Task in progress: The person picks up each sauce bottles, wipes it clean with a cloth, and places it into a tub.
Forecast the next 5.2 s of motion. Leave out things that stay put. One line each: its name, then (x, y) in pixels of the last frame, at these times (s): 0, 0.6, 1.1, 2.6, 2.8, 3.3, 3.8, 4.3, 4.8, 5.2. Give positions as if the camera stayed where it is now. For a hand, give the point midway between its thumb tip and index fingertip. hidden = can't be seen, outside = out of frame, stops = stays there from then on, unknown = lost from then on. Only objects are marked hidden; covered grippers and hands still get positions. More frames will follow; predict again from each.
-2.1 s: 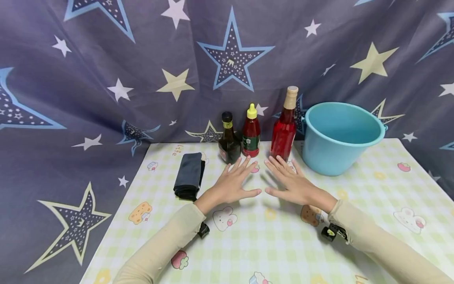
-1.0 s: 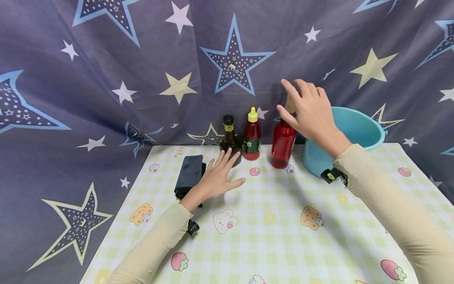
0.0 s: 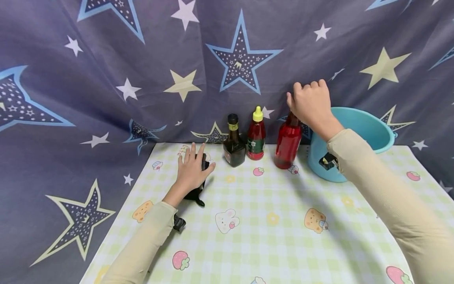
tall red sauce bottle with beige cap: (289, 137) (287, 137) (277, 144) (267, 151) stops
folded dark gray cloth: (198, 181) (198, 174) (199, 174) (202, 174) (203, 173) (207, 171) (208, 171) (208, 171) (206, 161) (220, 138)
left hand: (205, 153) (194, 157) (194, 159) (195, 158) (197, 159) (203, 161) (206, 166) (207, 166) (204, 156) (213, 134)
right hand: (290, 96) (288, 97) (276, 103) (260, 113) stops

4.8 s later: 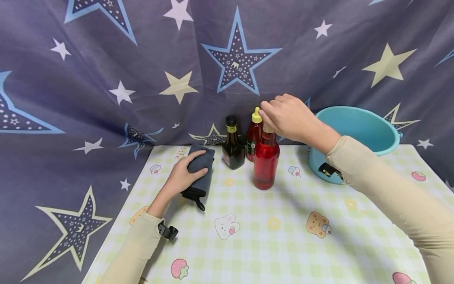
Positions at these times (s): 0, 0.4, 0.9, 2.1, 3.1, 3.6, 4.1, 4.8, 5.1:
folded dark gray cloth: (201, 170) (210, 151) (237, 140) (253, 140) (252, 143) (250, 145) (247, 151) (244, 160) (244, 165)
left hand: (202, 159) (211, 137) (235, 122) (253, 124) (254, 129) (254, 133) (251, 142) (248, 151) (249, 157)

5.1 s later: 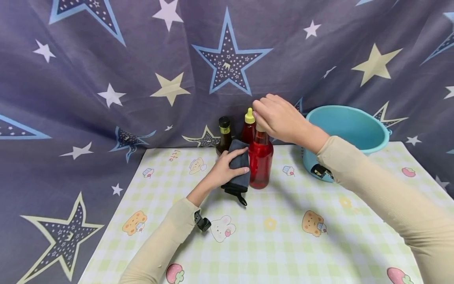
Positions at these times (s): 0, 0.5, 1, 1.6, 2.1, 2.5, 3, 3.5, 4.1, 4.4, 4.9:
tall red sauce bottle with beige cap: (261, 155) (261, 155) (261, 155) (261, 156) (261, 155) (261, 155) (261, 155) (263, 157) (260, 179) stops
folded dark gray cloth: (238, 166) (238, 168) (238, 172) (238, 179) (238, 181) (238, 182) (231, 176) (236, 142) (251, 139) (251, 140) (250, 145)
left hand: (243, 157) (243, 161) (243, 164) (243, 171) (242, 173) (242, 174) (237, 167) (234, 128) (248, 126) (249, 127) (250, 132)

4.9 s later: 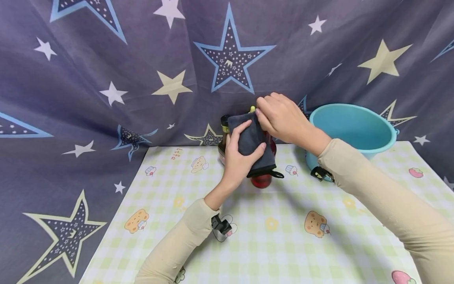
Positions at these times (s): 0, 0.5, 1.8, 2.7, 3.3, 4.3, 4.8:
tall red sauce bottle with beige cap: (262, 181) (271, 153) (265, 155) stops
folded dark gray cloth: (253, 144) (251, 149) (243, 161) (242, 171) (241, 173) (240, 181) (232, 164)
left hand: (252, 131) (251, 136) (244, 151) (244, 162) (244, 166) (244, 176) (238, 156)

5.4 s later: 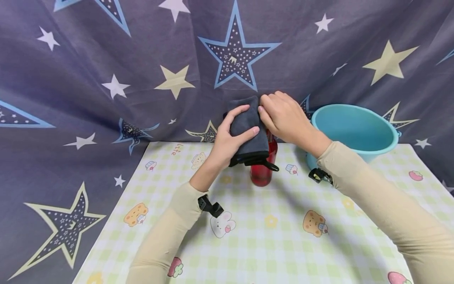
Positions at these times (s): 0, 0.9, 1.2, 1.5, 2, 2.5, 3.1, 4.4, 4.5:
tall red sauce bottle with beige cap: (264, 171) (271, 154) (270, 154) (268, 154) (267, 154) stops
folded dark gray cloth: (248, 132) (249, 139) (248, 142) (247, 145) (245, 149) (242, 154) (240, 164) (240, 176) (240, 178)
left hand: (247, 116) (252, 126) (251, 129) (250, 133) (248, 138) (245, 144) (245, 155) (244, 171) (244, 172)

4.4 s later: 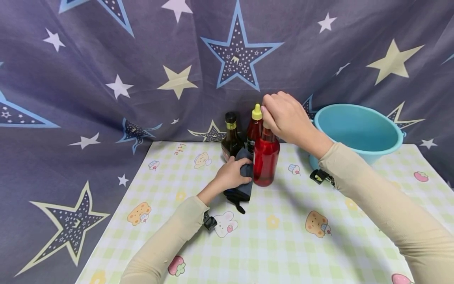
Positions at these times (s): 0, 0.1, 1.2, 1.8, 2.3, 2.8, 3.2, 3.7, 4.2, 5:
folded dark gray cloth: (242, 176) (242, 177) (236, 143) (251, 136) (250, 143) (248, 145) (246, 150) (243, 157) (242, 166) (242, 170)
left hand: (246, 170) (246, 172) (242, 134) (249, 122) (249, 129) (248, 134) (246, 139) (244, 148) (245, 157) (245, 166)

